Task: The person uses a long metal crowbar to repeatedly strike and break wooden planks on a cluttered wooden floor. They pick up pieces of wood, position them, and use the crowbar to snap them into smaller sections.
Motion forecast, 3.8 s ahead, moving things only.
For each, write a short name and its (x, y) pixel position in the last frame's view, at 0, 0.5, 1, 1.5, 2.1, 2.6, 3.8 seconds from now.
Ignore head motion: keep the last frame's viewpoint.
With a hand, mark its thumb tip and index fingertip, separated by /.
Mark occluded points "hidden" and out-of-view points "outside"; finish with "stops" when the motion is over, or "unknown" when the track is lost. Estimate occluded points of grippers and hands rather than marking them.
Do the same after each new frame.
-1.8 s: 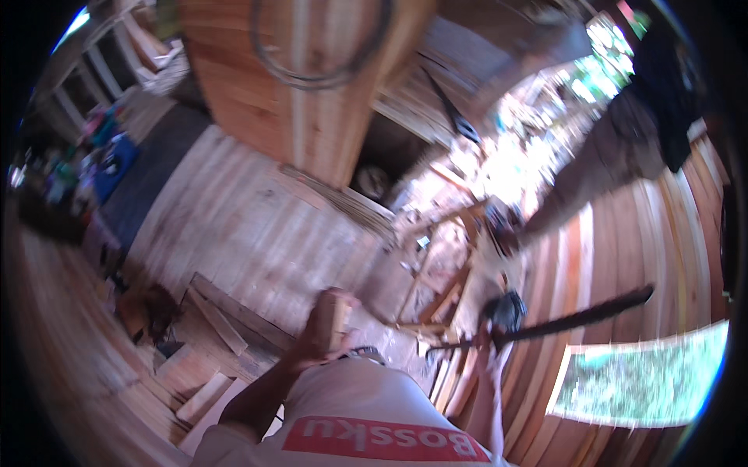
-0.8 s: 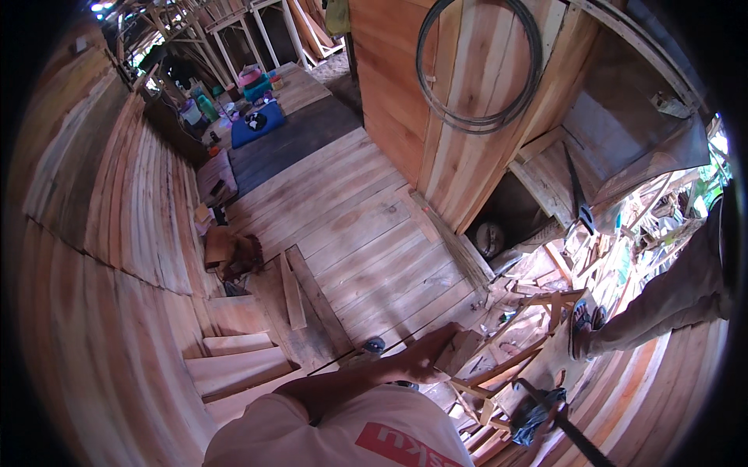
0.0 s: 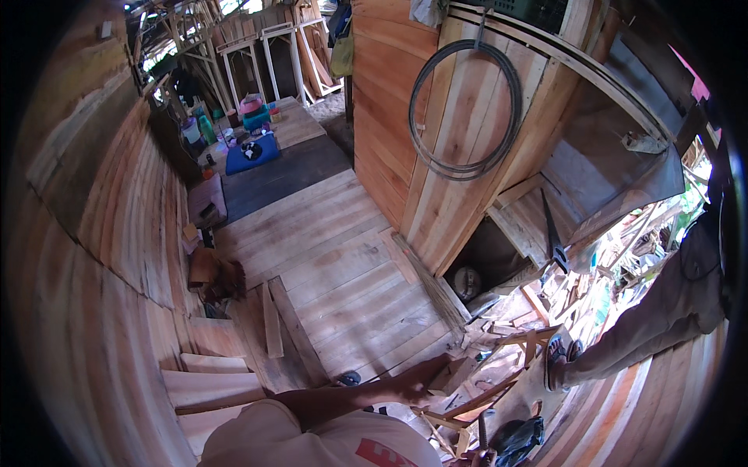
ribbed metal crowbar: (483, 441) (482, 450) (470, 466) (458, 455) (442, 446) (437, 450) (518, 461)
short light wooden plank: (453, 376) (455, 383) (439, 372) (425, 377) (382, 354) (426, 347) (507, 415)
left hand: (443, 392)/(456, 364) (442, 397)/(453, 377) (422, 385)/(444, 362) (410, 390)/(428, 372) (375, 374)/(377, 368) (410, 370)/(405, 362) (489, 427)/(469, 427)
right hand: (483, 438)/(485, 434) (479, 447)/(484, 440) outside/(476, 456) (453, 464)/(452, 457) (429, 454)/(417, 457) (406, 462)/outside outside

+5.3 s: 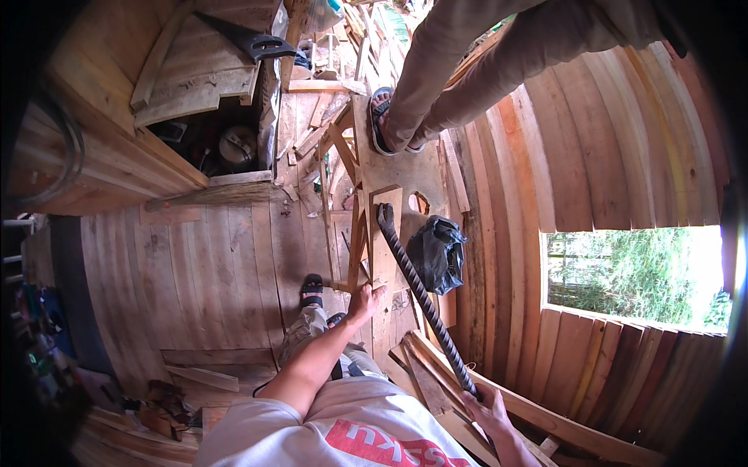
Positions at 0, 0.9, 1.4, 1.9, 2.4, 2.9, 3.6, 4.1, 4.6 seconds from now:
ribbed metal crowbar: (422, 298) (416, 304) (405, 304) (396, 304) (391, 306) (383, 304) (366, 298) (369, 292) (364, 282)
short light wooden plank: (385, 271) (399, 280) (399, 262) (397, 269) (395, 275) (391, 275) (382, 275) (384, 271) (380, 264)
left hand: (385, 287)/(373, 292) (382, 206)/(364, 185) (394, 177)/(391, 184) (395, 178)/(391, 184) (414, 187)/(396, 192) (402, 185)/(393, 197) stops
right hand: (461, 394)/(468, 403) (444, 397)/(450, 402) (434, 395)/(439, 398) (423, 392)/(430, 398) (416, 395)/(424, 398) (412, 392)/(422, 397) (395, 385)/(400, 384) (392, 375)/(394, 375) (380, 360)/(380, 359)

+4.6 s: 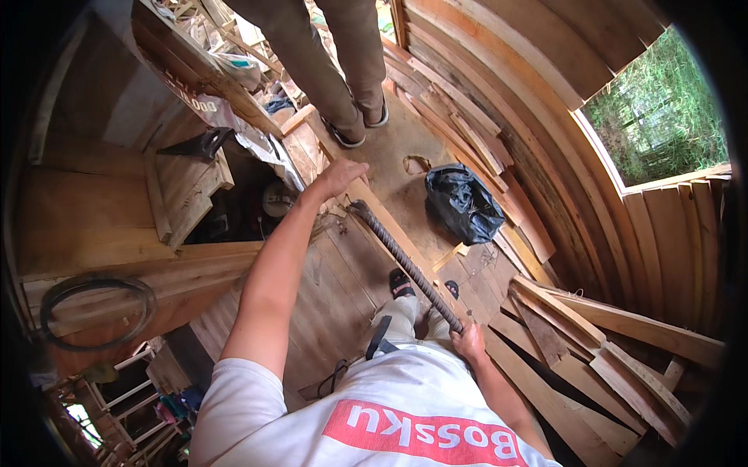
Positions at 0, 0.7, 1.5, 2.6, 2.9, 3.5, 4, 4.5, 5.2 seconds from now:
ribbed metal crowbar: (408, 264) (406, 265) (428, 293) (426, 294) (426, 295) (480, 307) (488, 374) (472, 380) (477, 361)
short light wooden plank: (403, 244) (405, 246) (416, 264) (414, 274) (414, 274) (434, 280) (513, 253) (613, 271) (668, 294)
left hand: (367, 167)/(364, 186) (344, 201)/(357, 194) (354, 191)/(358, 188) (465, 199)/(473, 187) (414, 200)/(412, 170) (424, 246)/(416, 233) (559, 248)/(554, 237) (653, 295)/(665, 282) (701, 296)/(708, 289)
right hand: (453, 332)/(455, 331) (445, 327)/(446, 325) (446, 330)/(451, 329) (430, 333)/(433, 331) (430, 332)/(434, 330) (467, 357)/(470, 357) (449, 395)/(448, 399) (450, 389)/(444, 391) (457, 376)/(453, 381)

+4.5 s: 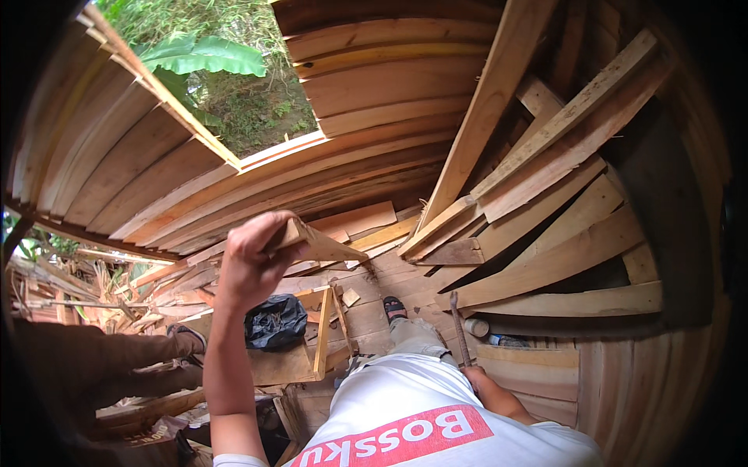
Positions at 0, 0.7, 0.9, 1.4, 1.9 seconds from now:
ribbed metal crowbar: (463, 344) (445, 334) stops
short light wooden plank: (318, 245) (382, 144) (397, 130) (394, 120) (426, 116)
left hand: (301, 248)/(291, 222) (376, 89)/(379, 65) (399, 63)/(403, 43) (387, 56)/(404, 19) (383, 149)/(376, 135)

